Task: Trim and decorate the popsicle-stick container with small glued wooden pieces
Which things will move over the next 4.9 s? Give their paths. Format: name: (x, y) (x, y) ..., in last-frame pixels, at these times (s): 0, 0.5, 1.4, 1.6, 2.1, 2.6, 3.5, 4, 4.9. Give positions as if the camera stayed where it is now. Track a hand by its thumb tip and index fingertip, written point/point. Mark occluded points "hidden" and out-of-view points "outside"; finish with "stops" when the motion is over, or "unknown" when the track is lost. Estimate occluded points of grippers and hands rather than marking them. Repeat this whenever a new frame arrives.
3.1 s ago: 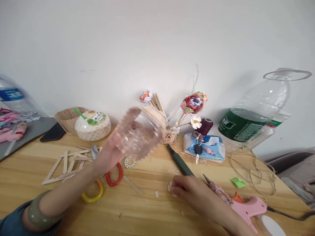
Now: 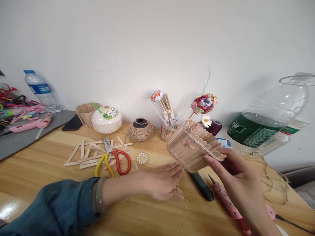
popsicle-stick container with twine bow: (193, 147) (182, 149) (169, 157) (169, 157) (169, 157) (169, 157) (165, 160) (165, 160) (167, 156)
left hand: (186, 201)/(183, 172) outside/(191, 197) (201, 193)/(204, 186) (199, 190)/(202, 189) (175, 208)/(176, 204) (142, 167)/(147, 169) (155, 145)/(155, 144) (165, 143)/(165, 145) (171, 141)/(175, 142)
right hand: (205, 156)/(207, 154) (189, 160)/(194, 160) (237, 155)/(197, 154) (231, 160)/(189, 154) (224, 166)/(180, 159) (234, 156)/(242, 141) (176, 153)/(177, 149) (176, 150)/(177, 145) (186, 147)/(182, 148)

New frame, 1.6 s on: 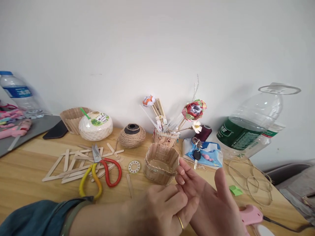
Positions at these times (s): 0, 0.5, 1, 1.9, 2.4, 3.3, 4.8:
left hand: (191, 200)/(194, 199) (167, 224)/(169, 217) (133, 178)/(138, 179) (146, 154)/(146, 153) (157, 151)/(157, 152) (163, 148)/(167, 148) (164, 147)/(165, 150)
right hand: (221, 167)/(181, 162) (214, 174)/(172, 167) (223, 162)/(230, 146) (168, 160)/(170, 154) (169, 156)/(170, 150) (178, 153)/(174, 154) (184, 152)/(183, 155)

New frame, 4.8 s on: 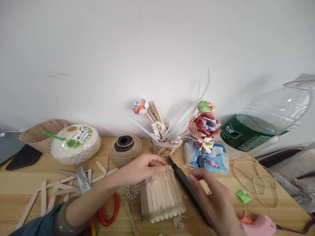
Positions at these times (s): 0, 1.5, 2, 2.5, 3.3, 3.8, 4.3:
popsicle-stick container with twine bow: (161, 194) (163, 196) (166, 203) stops
pink hot glue gun: (256, 227) outside (223, 203) (218, 202) (221, 212) (231, 219) (252, 220)
right hand: (191, 176)/(190, 179) outside/(220, 208) (218, 222)/(211, 206) (211, 219)/(206, 205) (207, 227)/(213, 209) outside/(216, 210) (245, 207)/(243, 208)

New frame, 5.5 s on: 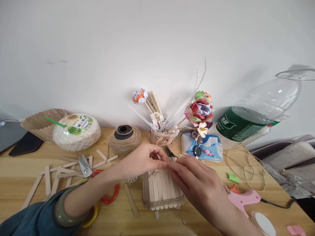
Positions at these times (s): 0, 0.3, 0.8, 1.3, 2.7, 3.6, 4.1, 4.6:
small rounded wooden piece: hidden (174, 173) (168, 171) stops
left hand: (169, 165)/(167, 166) (168, 159)/(167, 160) (168, 159)/(167, 162) (168, 159)/(167, 163) (167, 163)/(170, 162) (162, 175)/(172, 165) (162, 173)/(172, 165) (163, 169)/(170, 166)
right hand: (175, 172)/(167, 166) (177, 174)/(177, 175) (172, 173)/(171, 176) (181, 185)/(172, 176) (182, 194)/(169, 176) (182, 195)/(169, 176) (181, 194)/(170, 176) (186, 189)/(177, 174)

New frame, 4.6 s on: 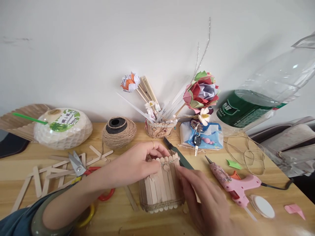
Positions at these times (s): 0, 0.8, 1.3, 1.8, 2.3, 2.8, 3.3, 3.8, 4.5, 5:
popsicle-stick container with twine bow: (161, 184) (158, 187) (159, 187) (159, 187) (163, 178) (159, 170) stops
small rounded wooden piece: (166, 167) (166, 169) (166, 169) (165, 170) (163, 164) (159, 155) stops
left hand: (160, 163)/(169, 159) (166, 169)/(173, 162) (163, 170)/(174, 161) (164, 166)/(172, 162) (163, 157)/(171, 159) (160, 152)/(168, 152) (160, 151)/(167, 150) (159, 150)/(167, 148) (160, 153)/(167, 150) (159, 153)/(167, 153)
right hand: (186, 182)/(176, 167) (180, 185)/(168, 172) (181, 187)/(167, 172) (181, 188)/(169, 174) (195, 173)/(190, 168) (200, 174)/(195, 172) (180, 191)/(176, 198) (175, 182)/(174, 190) (192, 179)/(189, 185) (189, 176)/(181, 176)

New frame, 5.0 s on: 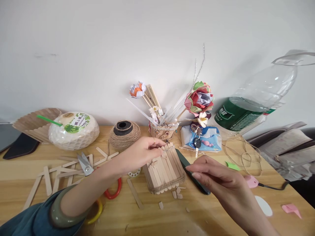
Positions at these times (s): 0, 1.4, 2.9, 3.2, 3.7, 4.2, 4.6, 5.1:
popsicle-stick container with twine bow: (164, 169) (163, 169) (160, 160) (160, 159) (167, 164) (168, 165) (167, 165) (171, 171)
small rounded wooden piece: (164, 155) (164, 154) (159, 148) (159, 147) (165, 151) (167, 152) (165, 150) (169, 154)
small cut wooden piece: (187, 168) (177, 161) hidden hidden (177, 167) (174, 160) (172, 179) (177, 165)
left hand: (164, 152)/(171, 153) (163, 151)/(172, 149) (160, 143)/(166, 142) (160, 143)/(166, 142) (165, 146)/(172, 143) (167, 145)/(173, 142) (168, 145)/(173, 142) (168, 150)/(173, 146)
right hand: (191, 170)/(185, 171) (184, 164)/(180, 164) (176, 190)/(172, 192) (176, 192)/(172, 197) (182, 164)/(179, 166) (181, 164)/(175, 160) (180, 180)/(170, 176) (183, 160)/(180, 165)

